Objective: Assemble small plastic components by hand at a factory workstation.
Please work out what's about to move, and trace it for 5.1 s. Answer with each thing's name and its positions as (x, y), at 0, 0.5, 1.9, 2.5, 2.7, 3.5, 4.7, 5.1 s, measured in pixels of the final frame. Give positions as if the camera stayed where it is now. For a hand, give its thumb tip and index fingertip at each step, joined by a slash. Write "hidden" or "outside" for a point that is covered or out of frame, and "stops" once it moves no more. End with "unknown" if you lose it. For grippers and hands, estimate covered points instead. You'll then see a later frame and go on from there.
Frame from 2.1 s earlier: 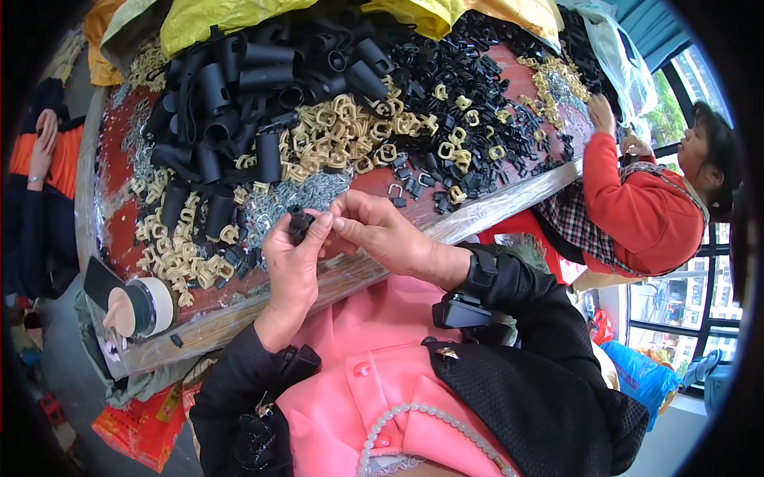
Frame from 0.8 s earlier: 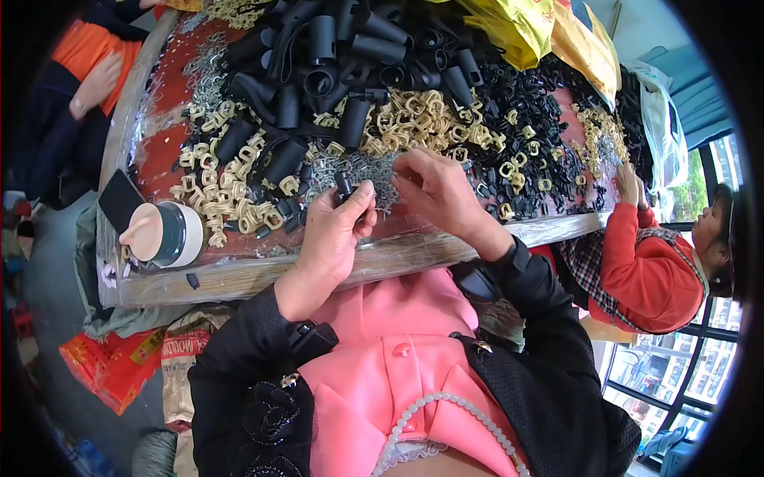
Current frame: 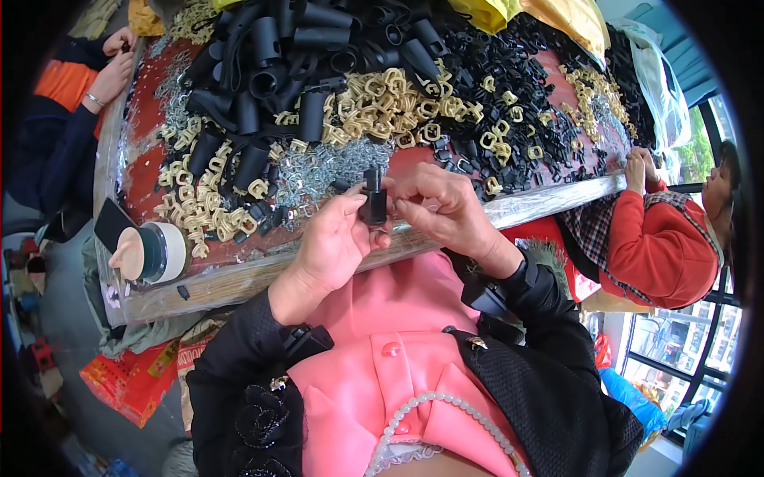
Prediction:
black plastic valve core: (375, 198) (394, 204) hidden (394, 193) (402, 180) (374, 177) (377, 184) (383, 185)
small black plastic cap: hidden hidden hidden (440, 170) (424, 184) (404, 189) (410, 193) hidden
metal wire clip: hidden hidden hidden (431, 171) (420, 179) hidden hidden (408, 203)
left hand: (365, 189)/(386, 186) (380, 209)/(400, 204) unknown
right hand: (401, 207)/(402, 199) (404, 224)/(401, 216) (463, 162)/(465, 151) (447, 163)/(448, 158) (431, 175)/(433, 170) (414, 192)/(410, 176) (413, 201)/(416, 187) (411, 206)/(409, 189)

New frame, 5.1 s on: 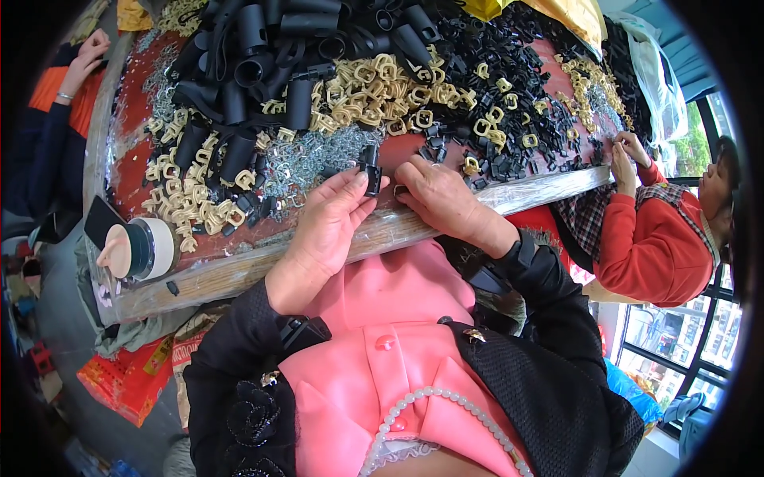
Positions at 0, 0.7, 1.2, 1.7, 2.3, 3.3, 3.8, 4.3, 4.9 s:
black plastic valve core: (374, 174) (385, 175) (381, 172) (392, 182) (398, 188) (401, 196) (406, 194) (396, 193) (396, 172)
gold plastic clip: (470, 166) (470, 166) (470, 166) (470, 166) (470, 166) (470, 166) (470, 166) (450, 174) (418, 187)
metal wire clip: (400, 192) (396, 173) (397, 175) (398, 189) hidden hidden hidden hidden hidden
right hand: (403, 195)/(401, 178) (398, 177)/(399, 174) (406, 178)/(409, 178) (413, 186)/(419, 180) (418, 191)/(418, 184) (418, 212)/(416, 204) (421, 218)/(424, 204) (457, 186)/(460, 167) (432, 185)/(421, 191)

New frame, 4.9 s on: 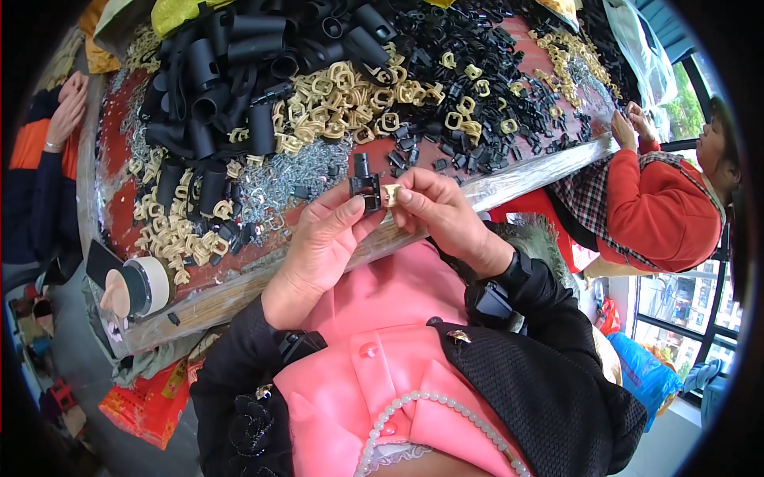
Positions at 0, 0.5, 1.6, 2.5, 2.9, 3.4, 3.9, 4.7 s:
black plastic valve core: (364, 185) (363, 190) (404, 192) (401, 158) (402, 131) (416, 164) (411, 172) (364, 150)
gold plastic clip: (390, 196) (387, 214) (407, 193) (406, 156) (404, 132) (420, 171) (411, 171) (361, 154)
small black plastic cap: hidden hidden hidden hidden hidden (441, 180) (416, 178) hidden
left hand: (359, 202)/(370, 184) (351, 204)/(366, 188) (398, 189)/(408, 195) (397, 153)/(405, 157) (396, 132)/(403, 132) (409, 173)/(417, 167) (403, 176)/(415, 171) (345, 153)/(363, 159)
right hand: (404, 192)/(395, 199) (398, 213)/(398, 198) (481, 175)/(503, 155) (458, 171)/(466, 159) (448, 167)/(455, 156) (448, 173)/(442, 164) (419, 182)/(420, 168) (376, 66)/(381, 46)

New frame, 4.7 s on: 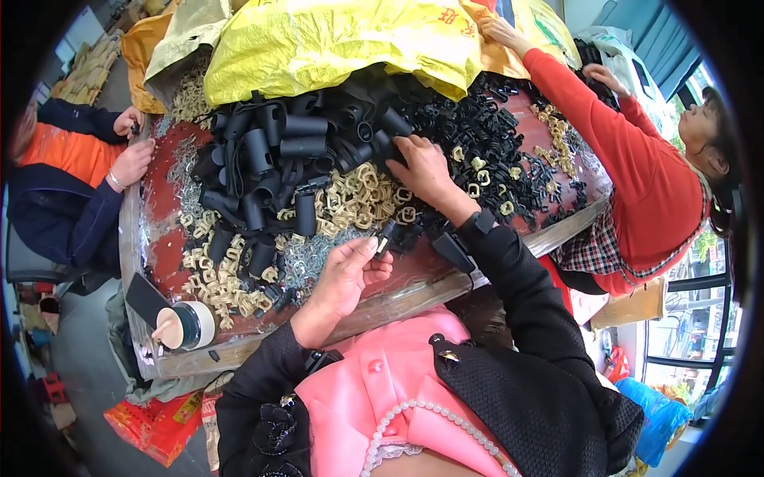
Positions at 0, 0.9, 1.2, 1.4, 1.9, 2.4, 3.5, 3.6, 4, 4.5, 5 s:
black plastic valve core: (384, 238) (371, 235) (373, 247) (382, 251) (386, 274) hidden hidden hidden hidden hidden hidden
gold plastic clip: (382, 244) (367, 245) (367, 249) (372, 253) (383, 273) hidden hidden hidden hidden hidden hidden
black plastic tube with handle: (386, 144) (480, 171) (479, 203) (427, 246) (409, 274) (403, 273) (396, 296) (399, 299) (418, 293) hidden hidden
left hand: (370, 241)/(383, 245) (358, 240)/(367, 233) (366, 247)/(374, 239) (368, 250)/(375, 242) (384, 272)/(391, 265) (386, 266)/(394, 260) (381, 224)/(406, 212) (381, 228)/(407, 214) (405, 228)/(418, 218) (422, 243)/(423, 228) (394, 246)/(396, 234)
right hand: (394, 160)/(398, 142) (501, 169)/(487, 158) (498, 187)/(471, 188) (430, 245)/(426, 223) (414, 289)/(399, 251) (405, 286)/(393, 247) (396, 320)/(379, 284) (397, 325)/(380, 285) (422, 307)/(407, 283) (539, 333)/(543, 317) (462, 142)/(468, 131)

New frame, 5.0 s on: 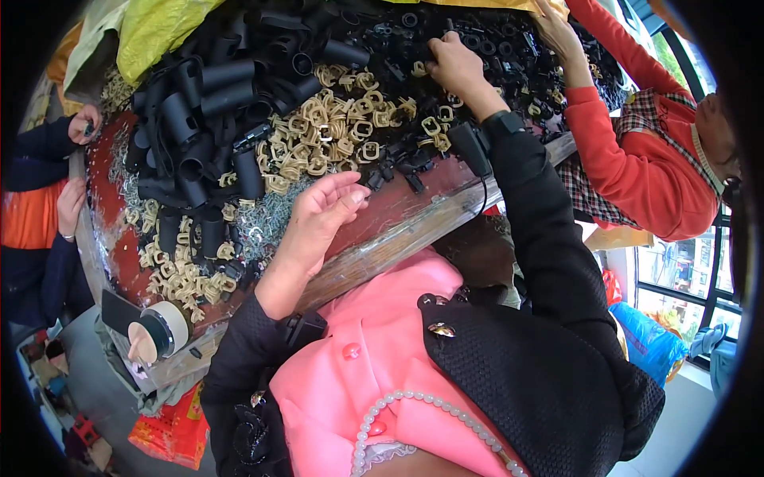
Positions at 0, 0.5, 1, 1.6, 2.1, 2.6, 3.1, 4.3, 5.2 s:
black plastic valve core: hidden (353, 171) (281, 232) (290, 236) (305, 226) (299, 217) (291, 217) (338, 212) (325, 206)
left hand: (358, 192)/(359, 176) (357, 186)/(359, 167) (273, 238)/(281, 219) (287, 248)/(292, 226) (328, 226)/(325, 219) (313, 212)/(314, 213) (304, 205)/(307, 208) (337, 218)/(354, 208) (309, 213)/(326, 208)
right hand: (427, 62)/(432, 50) (366, 187)/(369, 171) (366, 208)/(356, 197) (349, 192)/(349, 187) (330, 213)/(329, 208) (323, 214)/(324, 206) (320, 213)/(312, 203) (350, 232)/(346, 225) (410, 161)/(404, 151)

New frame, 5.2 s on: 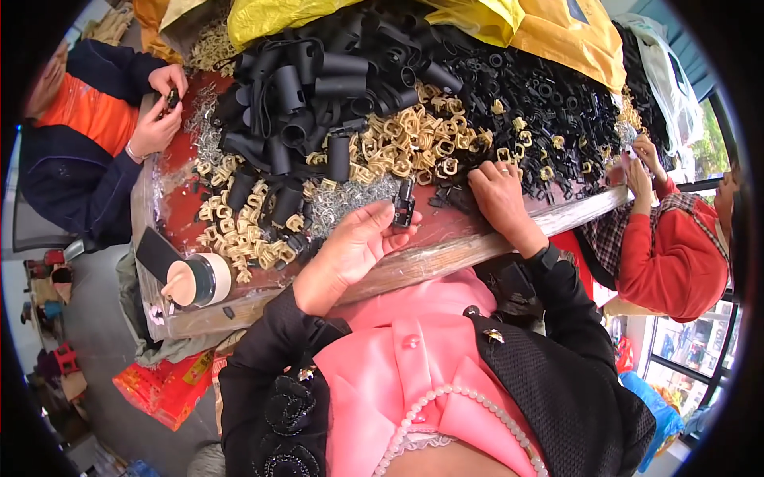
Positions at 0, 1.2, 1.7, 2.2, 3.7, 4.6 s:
black plastic valve core: (403, 205) (389, 206) (375, 206) (372, 208) (378, 210) (382, 207)
left hand: (388, 207)/(403, 207) (372, 212)/(385, 211) (359, 211)/(373, 210) (357, 211)/(370, 209) (363, 213)/(376, 212) (367, 211)/(380, 212)
right hand: (476, 186)/(473, 176) (456, 191)/(454, 183) (444, 166)/(435, 154) (457, 129)/(449, 114) (431, 156)/(424, 144) (430, 164)/(432, 160)

